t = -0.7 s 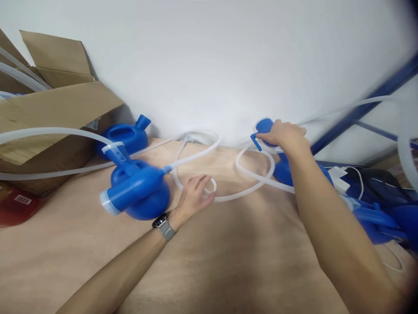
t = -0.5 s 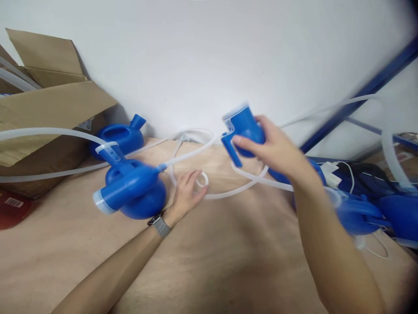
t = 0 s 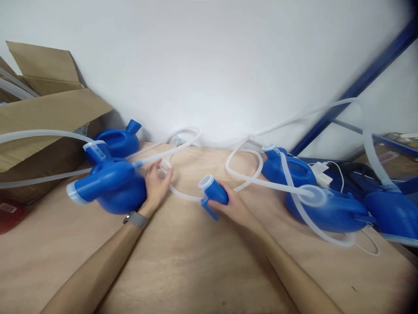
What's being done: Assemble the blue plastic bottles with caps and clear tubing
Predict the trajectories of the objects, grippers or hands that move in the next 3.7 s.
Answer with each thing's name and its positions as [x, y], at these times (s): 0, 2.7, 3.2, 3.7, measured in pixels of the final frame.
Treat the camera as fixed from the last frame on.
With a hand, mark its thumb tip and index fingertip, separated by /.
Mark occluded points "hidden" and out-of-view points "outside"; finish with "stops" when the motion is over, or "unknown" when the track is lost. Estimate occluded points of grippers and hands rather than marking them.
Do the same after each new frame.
small blue funnel cup with handle and clear lid: [214, 193] [174, 178] stops
uncapped blue plastic bottle with handle: [119, 143] [154, 155] [205, 183] [206, 242]
left hand: [169, 168]/[161, 159] [157, 170]/[160, 174] [155, 168]/[158, 173] [162, 170]/[164, 176]
right hand: [208, 201]/[211, 182] [150, 142]/[156, 141] [208, 167]/[202, 161] [193, 240]/[193, 212]

